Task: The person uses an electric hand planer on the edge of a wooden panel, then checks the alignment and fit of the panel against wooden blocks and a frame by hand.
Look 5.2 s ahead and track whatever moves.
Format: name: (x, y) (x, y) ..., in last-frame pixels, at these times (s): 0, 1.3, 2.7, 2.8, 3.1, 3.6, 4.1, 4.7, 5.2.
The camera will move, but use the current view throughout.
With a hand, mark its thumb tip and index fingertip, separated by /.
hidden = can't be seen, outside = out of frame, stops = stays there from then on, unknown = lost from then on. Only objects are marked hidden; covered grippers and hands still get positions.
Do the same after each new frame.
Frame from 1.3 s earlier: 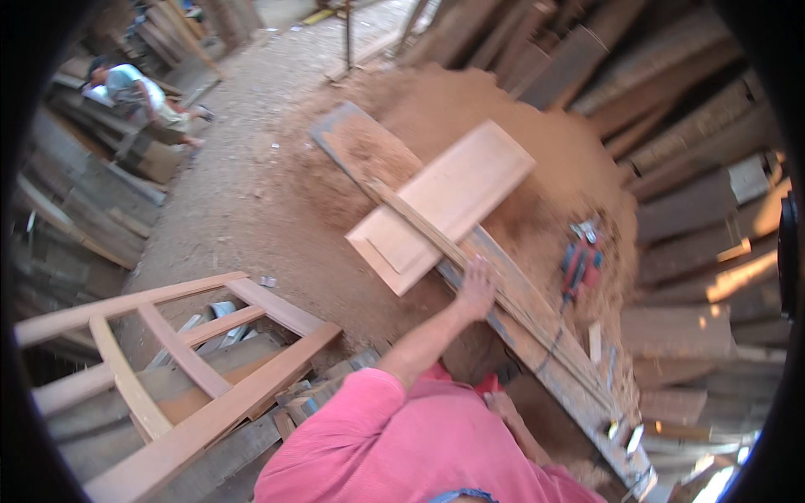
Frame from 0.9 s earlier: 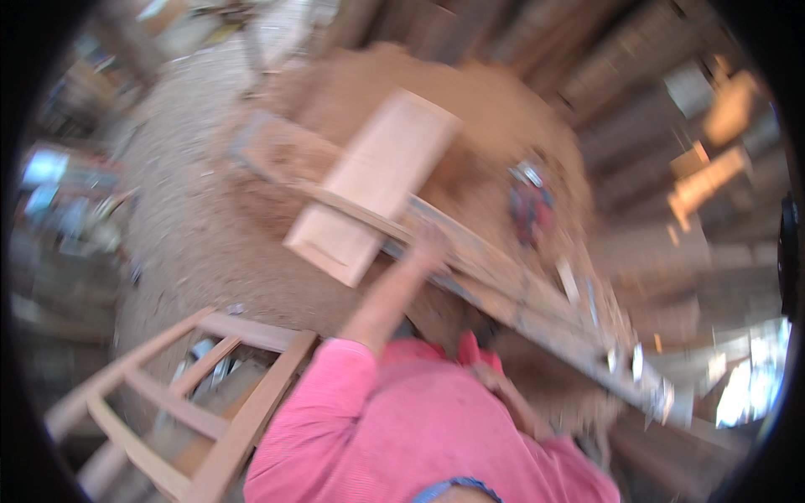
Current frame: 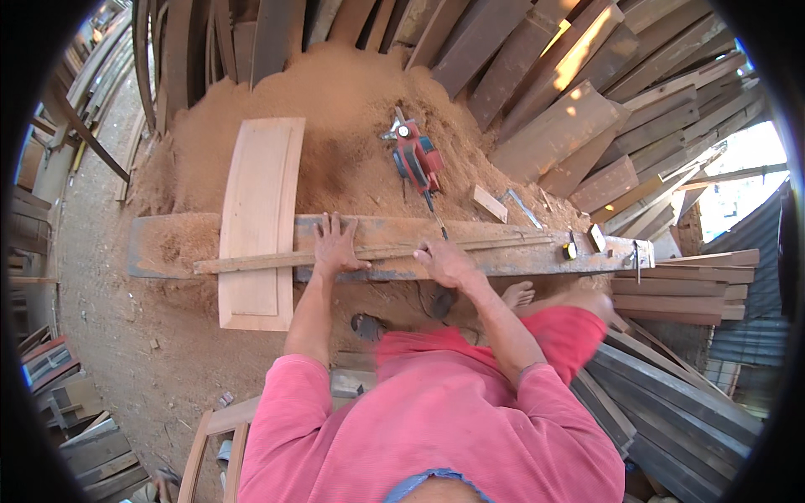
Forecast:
red electric hand planer: (416, 158) (406, 154) (291, 337) (287, 347) (289, 344) (277, 338) (246, 337) (265, 369) (318, 374)
left hand: (366, 267)/(353, 219) (355, 232)/(331, 221) (345, 370)/(333, 375) (331, 377)/(321, 381) (318, 352)/(301, 364) (301, 347)/(287, 354) (267, 348)/(260, 351) (288, 389)/(286, 385) (301, 415)/(305, 406)
right hand: (418, 255)/(422, 255) (404, 180)/(412, 163) (325, 342)/(310, 329) (319, 353)/(307, 341) (312, 362)/(308, 352) (301, 355)/(297, 345) (264, 356)/(264, 343) (293, 387)/(279, 375) (352, 389)/(343, 373)

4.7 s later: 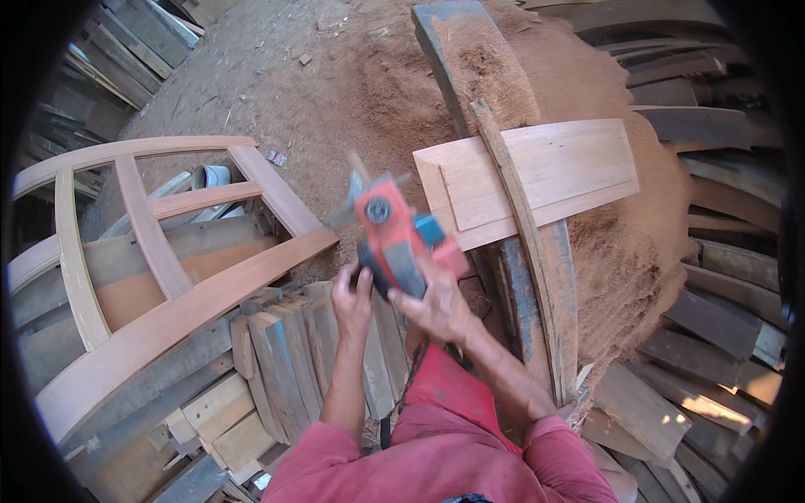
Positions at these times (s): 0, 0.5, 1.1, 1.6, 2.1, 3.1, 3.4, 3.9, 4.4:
red electric hand planer: (395, 243) (412, 313) (605, 309) (630, 309) (615, 279) (443, 244) (432, 212) (401, 163) (423, 300)
left hand: (366, 270)/(365, 260) (333, 294)/(345, 293) (427, 201)/(409, 194) (420, 194)/(403, 200) (424, 201)/(418, 203) (434, 279)/(408, 257) (422, 244)/(399, 224) (376, 190)/(360, 179) (315, 238)/(316, 221)
right hand: (394, 296)/(399, 266) (407, 357)/(414, 332) (616, 342)/(616, 327) (642, 306)/(642, 304) (626, 305)/(626, 290) (440, 289)/(447, 278) (427, 254)/(436, 241) (389, 208)/(399, 188) (434, 346)/(435, 314)

